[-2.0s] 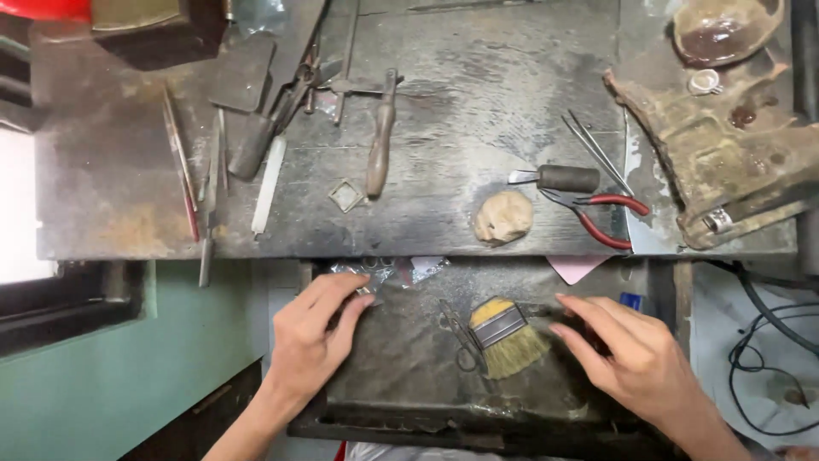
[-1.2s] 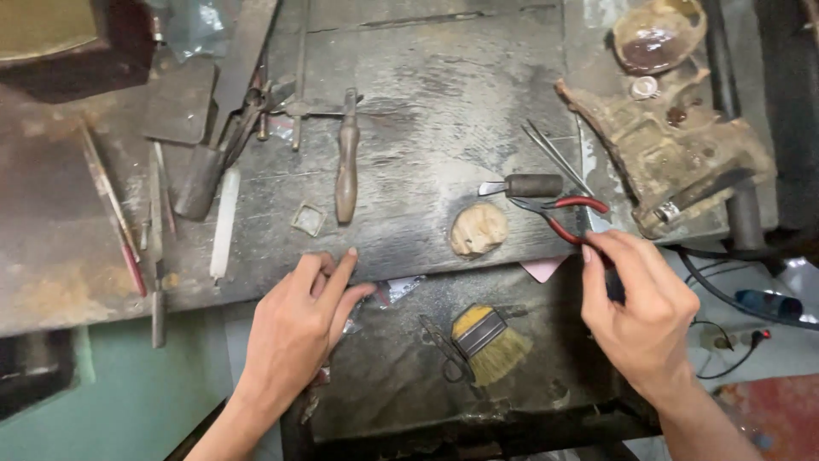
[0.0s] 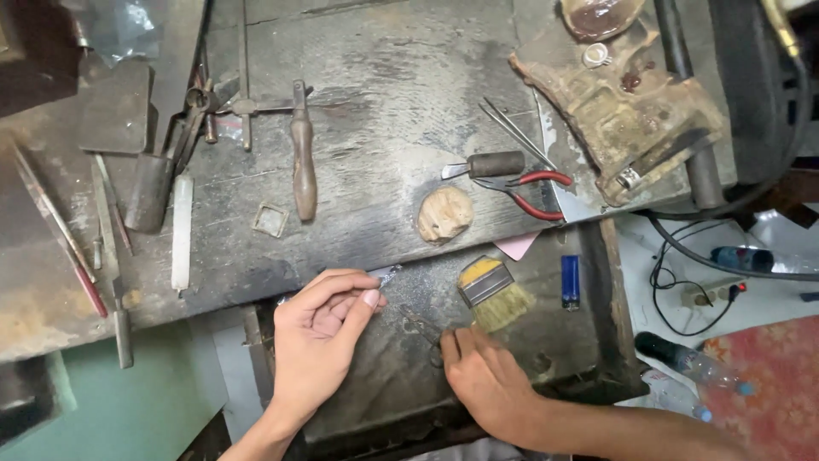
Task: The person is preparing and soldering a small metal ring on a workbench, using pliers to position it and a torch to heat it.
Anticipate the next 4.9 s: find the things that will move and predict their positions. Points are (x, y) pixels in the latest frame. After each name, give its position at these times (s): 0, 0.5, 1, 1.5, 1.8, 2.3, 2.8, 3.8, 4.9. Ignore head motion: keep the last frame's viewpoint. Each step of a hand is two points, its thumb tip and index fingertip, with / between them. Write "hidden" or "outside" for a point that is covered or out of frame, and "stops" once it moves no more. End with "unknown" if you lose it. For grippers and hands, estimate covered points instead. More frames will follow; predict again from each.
small metal scissors: (427, 333) (431, 334) (478, 312) (457, 301) (445, 298) (415, 290) (422, 321) (428, 339) (428, 339)
steel tweezers: (518, 134) (518, 134) (518, 134) (518, 134) (518, 134) (518, 134) (518, 134) (517, 93) (402, 259)
tiny piece of solder: hidden hidden hidden (421, 281) (405, 278) (375, 267) (361, 260) (333, 245) (333, 245)
left hand: (374, 296)/(379, 288) (394, 298)/(400, 289) (433, 298)/(427, 278) (423, 294)/(415, 274) (408, 288)/(416, 267) (375, 275)/(386, 259) (328, 255)/(334, 243) (378, 328)/(375, 302) (360, 315)/(355, 294)
right hand: (472, 364)/(451, 339) (448, 365)/(435, 314) (452, 351)/(474, 298) (439, 338)/(501, 310) (429, 328)/(473, 315) (400, 320)/(449, 309) (434, 346)/(442, 325) (536, 110)/(546, 116) (411, 266)/(413, 259)

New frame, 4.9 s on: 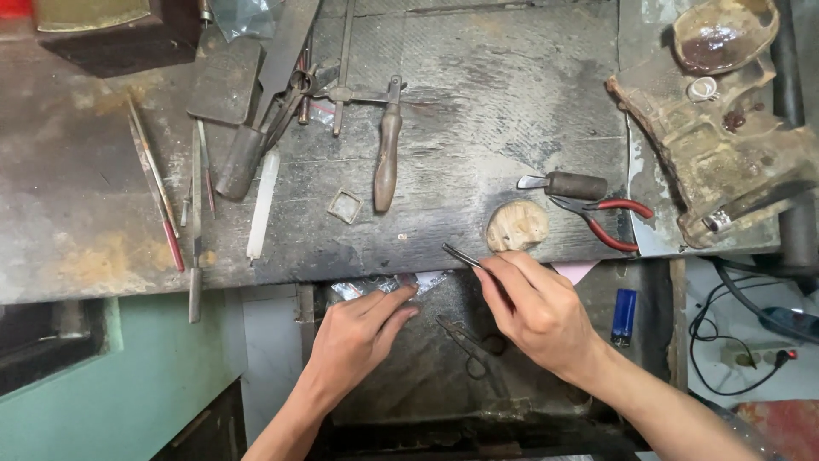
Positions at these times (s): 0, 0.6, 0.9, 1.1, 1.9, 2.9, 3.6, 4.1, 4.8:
steel tweezers: (473, 262) (741, 268) (750, 263) (753, 259) (755, 260) (750, 260) (796, 262) (803, 260) (783, 248)
left hand: (414, 311)/(412, 289) (435, 303)/(431, 283) (441, 281)/(434, 261) (439, 278)/(433, 258) (434, 274)/(430, 256) (435, 276)/(431, 256) (435, 273)/(429, 261) (649, 261)/(702, 244) (739, 241)/(727, 232)
right hand: (480, 271)/(484, 264) (738, 266)/(740, 266) (742, 256)/(750, 256) (747, 254)/(753, 255) (751, 252)/(751, 252) (741, 252)/(750, 253) (782, 259)/(792, 260) (785, 259)/(802, 255) (776, 243)/(788, 242)

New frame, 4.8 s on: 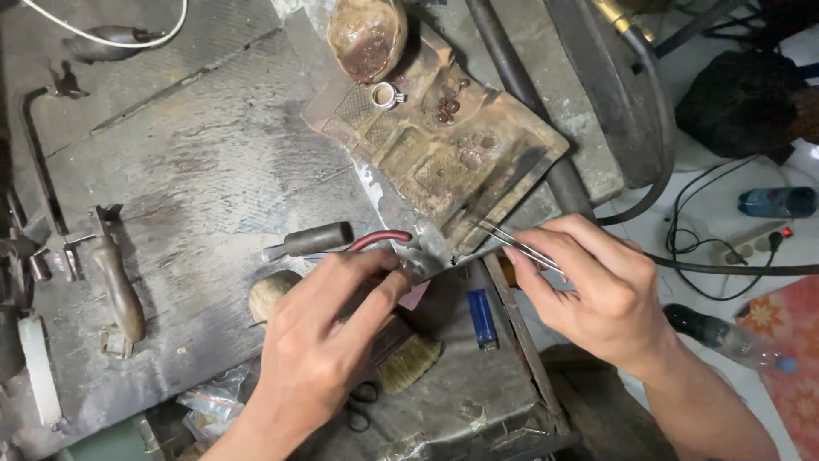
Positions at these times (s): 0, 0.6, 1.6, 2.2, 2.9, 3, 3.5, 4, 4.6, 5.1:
steel tweezers: (521, 247) (502, 255) (498, 260) (510, 213) (513, 188) (514, 187) (512, 186) (465, 264) (444, 262) (459, 266)
wide silver ring: (434, 247) (399, 270) (419, 327) (410, 334) (407, 297) (405, 292) (401, 283) (402, 263) (414, 274) (418, 277)
left hand: (398, 295)/(400, 280) (369, 302)/(392, 279) (413, 357)/(401, 315) (404, 353)/(404, 325) (402, 319)/(394, 281) (400, 316)/(393, 276) (395, 306)/(386, 270) (395, 284)/(385, 251) (403, 295)/(395, 258) (406, 300)/(396, 262)
right hand: (512, 244)/(520, 239) (494, 248)/(501, 253) (489, 257)/(500, 259) (521, 221)/(513, 201) (531, 179)/(513, 181) (533, 177)/(512, 180) (528, 170)/(513, 181) (481, 262)/(480, 249) (460, 259)/(460, 246) (483, 271)/(476, 247)

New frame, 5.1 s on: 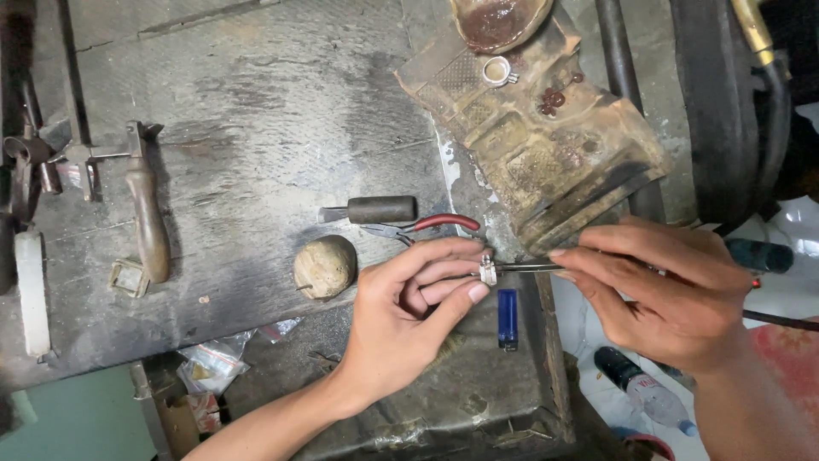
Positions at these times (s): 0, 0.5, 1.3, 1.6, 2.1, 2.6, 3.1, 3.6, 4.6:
steel tweezers: (537, 268) (534, 270) (539, 286) (533, 281) (552, 282) (571, 256) (566, 270) (528, 291) (476, 318)
wide silver ring: (488, 270) (486, 274) (448, 269) (451, 269) (455, 273) (444, 275) (444, 284) (418, 317) (409, 311)
brown clay soldering tile: (540, 134) (540, 134) (540, 134) (540, 134) (540, 134) (551, 120) (555, 108) stops
red-handled pliers: (424, 229) (424, 229) (424, 229) (424, 229) (424, 229) (424, 229) (424, 229) (381, 231) (364, 232)
dark cylindrical tool with flat tip: (376, 209) (376, 209) (376, 209) (376, 209) (376, 209) (376, 209) (376, 209) (378, 181) (370, 116)
left hand: (482, 294)/(476, 252) (485, 295)/(477, 250) (445, 292)/(436, 254) (451, 289)/(443, 252) (447, 290)/(446, 246) (439, 293)/(436, 255) (440, 304)/(435, 252) (414, 333)/(379, 231) (408, 329)/(406, 288)
right hand: (562, 277)/(563, 252) (553, 278)/(556, 259) (529, 285)/(539, 282) (522, 273)/(529, 271) (538, 271)/(545, 270) (577, 251)/(577, 257) (557, 270)/(570, 268) (519, 291)/(528, 286) (469, 318)/(477, 313)

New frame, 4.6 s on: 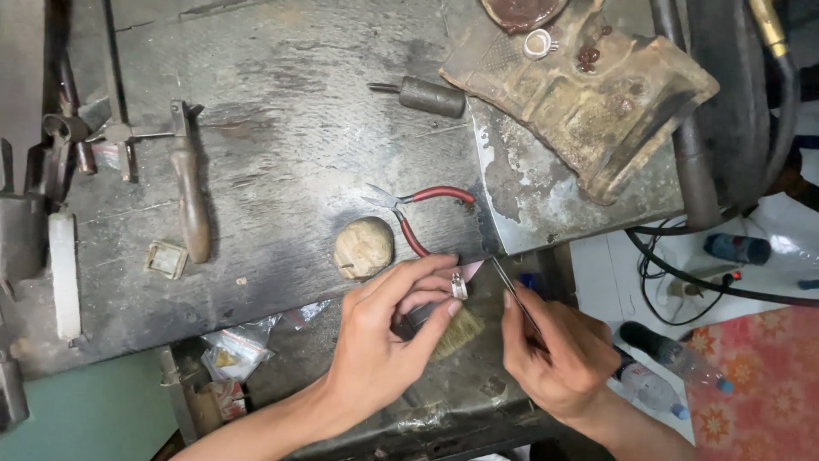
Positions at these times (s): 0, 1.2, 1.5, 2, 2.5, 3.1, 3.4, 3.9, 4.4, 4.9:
steel tweezers: (514, 295) (501, 301) (498, 309) (496, 305) (494, 308) (494, 304) (494, 307) (494, 306) (507, 314) (525, 203)
right hand: (508, 295)/(516, 290) (512, 311)/(520, 294) (511, 319)/(518, 304) (515, 311)/(517, 299) (507, 314)/(512, 305) (507, 310)/(515, 300) (509, 311)/(516, 303) (507, 312)/(516, 304) (512, 316)/(522, 305) (569, 171)/(586, 157)

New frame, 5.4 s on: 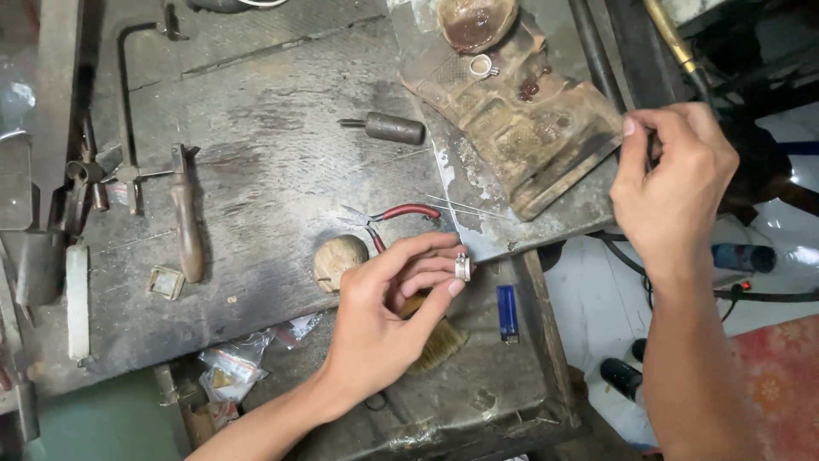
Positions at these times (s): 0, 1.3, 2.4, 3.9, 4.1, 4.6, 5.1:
wide silver ring: (462, 268) (496, 202) (487, 196) (485, 188) stops
brown clay soldering tile: (525, 122) (508, 115) stops
brass gas torch with hose: (669, 35) (669, 35) (669, 35) (669, 35) (669, 35) (651, 11) outside
left hand: (461, 284)/(455, 240) (491, 213)/(496, 188) (483, 200)/(487, 176) (359, 418)/(364, 395) (336, 432)/(343, 413) (358, 436)/(370, 408) (610, 455)/(613, 375)
right hand: (635, 122)/(632, 119) (507, 214)/(506, 205) (499, 203)/(499, 193) (619, 349)/(628, 323) (667, 320)/(691, 298) (630, 46)/(679, 51) (754, 226)/(777, 244)

